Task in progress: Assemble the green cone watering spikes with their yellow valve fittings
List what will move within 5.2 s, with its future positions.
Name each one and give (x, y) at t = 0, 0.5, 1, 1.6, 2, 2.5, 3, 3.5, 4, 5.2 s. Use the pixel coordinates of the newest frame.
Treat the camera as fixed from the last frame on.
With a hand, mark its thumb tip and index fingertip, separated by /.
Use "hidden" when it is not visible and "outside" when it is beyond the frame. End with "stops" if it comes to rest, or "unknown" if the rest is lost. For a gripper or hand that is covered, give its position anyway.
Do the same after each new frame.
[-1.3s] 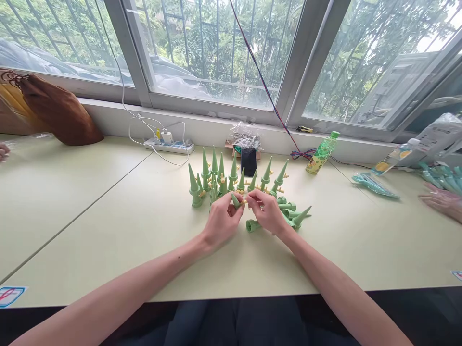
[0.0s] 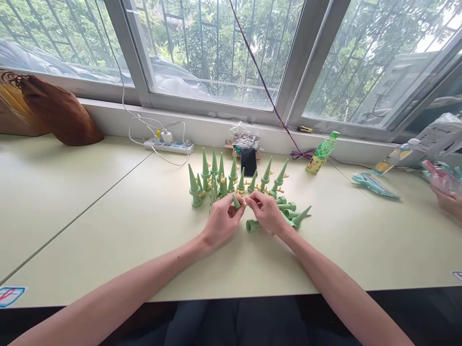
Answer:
left hand: (246, 208)/(244, 206) (246, 208)/(245, 208) (247, 204)/(243, 204) (245, 207)/(245, 208) (244, 208)/(244, 210) (245, 208)/(245, 211) (247, 206)/(244, 201) (248, 206)/(246, 202) (246, 202)/(244, 195) (242, 198)/(244, 195)
right hand: (247, 199)/(251, 207) (247, 196)/(256, 210) (247, 199)/(246, 203) (247, 198)/(252, 207) (247, 198)/(253, 209) (246, 197)/(255, 209) (251, 192)/(260, 207) (256, 188)/(254, 202) (248, 197)/(247, 205) (243, 210)/(244, 211)

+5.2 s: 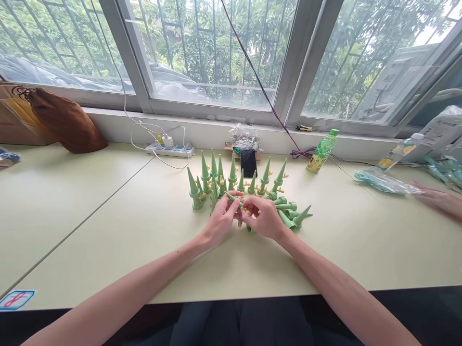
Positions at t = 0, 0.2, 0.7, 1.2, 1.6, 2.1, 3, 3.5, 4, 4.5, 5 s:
green cone watering spike: (236, 201) (236, 201) (236, 201) (235, 201) (236, 203) (236, 203) (202, 177) (208, 182) (204, 189) stops
yellow valve fitting: (246, 210) (246, 210) (245, 209) (246, 211) (245, 211) (245, 212) (218, 180) (220, 186) (215, 190) stops
left hand: (242, 200)/(244, 196) (242, 200)/(243, 202) (243, 200)/(242, 204) (244, 201)/(241, 205) (243, 202)/(241, 206) (243, 201)/(242, 205) (213, 176)/(210, 180) (218, 183)/(216, 185) (212, 187)/(209, 191) (212, 188)/(207, 184) (242, 205)/(244, 204)
right hand: (244, 211)/(245, 212) (244, 212)/(246, 214) (245, 212)/(247, 216) (244, 213)/(248, 218) (244, 214)/(247, 218) (244, 214)/(245, 218) (255, 190)/(251, 202) (252, 192)/(250, 205) (250, 194)/(249, 207) (249, 195)/(250, 208) (264, 186)/(261, 189)

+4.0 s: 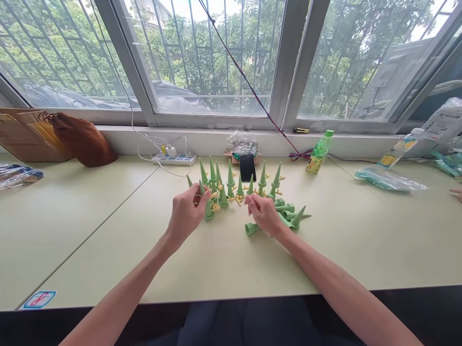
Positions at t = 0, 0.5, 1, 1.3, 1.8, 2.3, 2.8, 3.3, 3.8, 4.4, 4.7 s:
green cone watering spike: (253, 229) (253, 229) (253, 229) (257, 227) (256, 227) (250, 210) (246, 207) (243, 208) (237, 203) stops
green cone watering spike: (297, 218) (297, 218) (297, 218) (297, 218) (297, 218) (297, 218) (295, 221) (278, 220) (283, 220) (289, 221) (289, 221)
green cone watering spike: (285, 221) (285, 221) (285, 221) (285, 221) (285, 221) (285, 221) (285, 221) (272, 223) (266, 225) hidden hidden
left hand: (211, 192)/(208, 196) (211, 193)/(206, 190) (239, 208)/(241, 207) (254, 225)/(252, 223) (252, 232)/(252, 228) (247, 217)/(249, 214) (249, 215)/(245, 211) (248, 216)/(243, 215) (244, 209)/(239, 211) stops
right hand: (248, 198)/(248, 210) (246, 199)/(249, 211) (261, 189)/(259, 192) (257, 189)/(263, 199) (259, 187)/(263, 195) (285, 174)/(285, 181) (293, 209)/(297, 213) (279, 210)/(283, 214) (262, 196)/(260, 194) (245, 204)/(242, 208) (245, 206)/(243, 208)

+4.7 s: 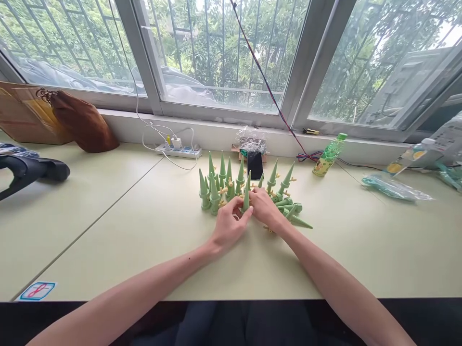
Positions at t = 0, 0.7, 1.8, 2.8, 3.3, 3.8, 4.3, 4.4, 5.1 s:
left hand: (253, 209)/(249, 210) (255, 208)/(250, 210) (256, 207)/(249, 204) (256, 209)/(243, 209) (256, 211)/(241, 212) (254, 211)/(240, 212) (253, 211)/(241, 211) (253, 210)/(241, 211) (255, 207)/(244, 206)
right hand: (251, 204)/(249, 206) (256, 207)/(250, 206) (260, 195)/(257, 194) (257, 197)/(258, 196) (255, 196)/(258, 200) (254, 198)/(256, 201) (254, 197)/(255, 204) (254, 198)/(254, 203) (254, 197)/(249, 199)

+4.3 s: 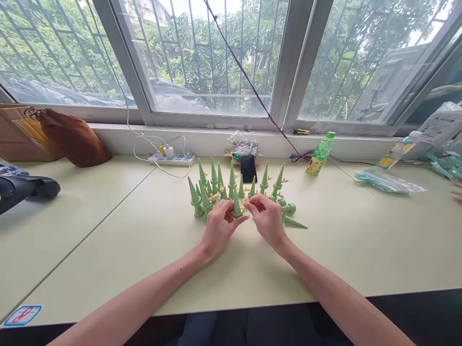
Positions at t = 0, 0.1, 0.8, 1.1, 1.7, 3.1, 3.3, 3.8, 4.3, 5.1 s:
green cone watering spike: (237, 206) (237, 206) (237, 203) (236, 200) (238, 201) (241, 204) (241, 204) (243, 202) (244, 212) (242, 209)
left hand: (247, 215)/(235, 216) (246, 215)/(235, 216) (248, 212)/(238, 211) (245, 208)/(240, 209) (238, 203)/(240, 210) (244, 213)/(242, 210) (242, 211)/(242, 208) (242, 207)/(238, 204) (242, 205)/(246, 220) (246, 214)/(243, 218)
right hand: (246, 202)/(248, 208) (246, 202)/(248, 208) (246, 202)/(242, 204) (247, 202)/(241, 201) (249, 202)/(244, 203) (248, 199)/(253, 212) (249, 199)/(254, 212) (253, 196)/(255, 209) (250, 200)/(251, 211) (247, 201)/(254, 215)

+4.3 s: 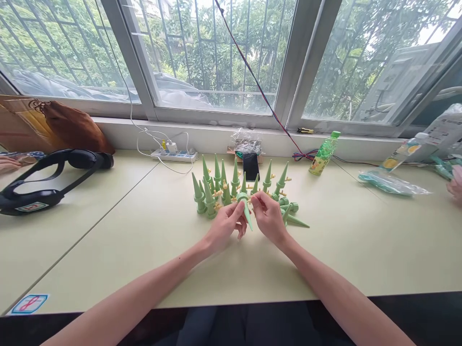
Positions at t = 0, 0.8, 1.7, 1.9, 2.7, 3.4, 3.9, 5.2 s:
left hand: (245, 203)/(248, 217) (249, 212)/(246, 216) (237, 196)/(249, 218) (241, 199)/(244, 214) (246, 208)/(252, 204) (242, 201)/(248, 219) (251, 214)/(247, 214) (243, 199)/(249, 217)

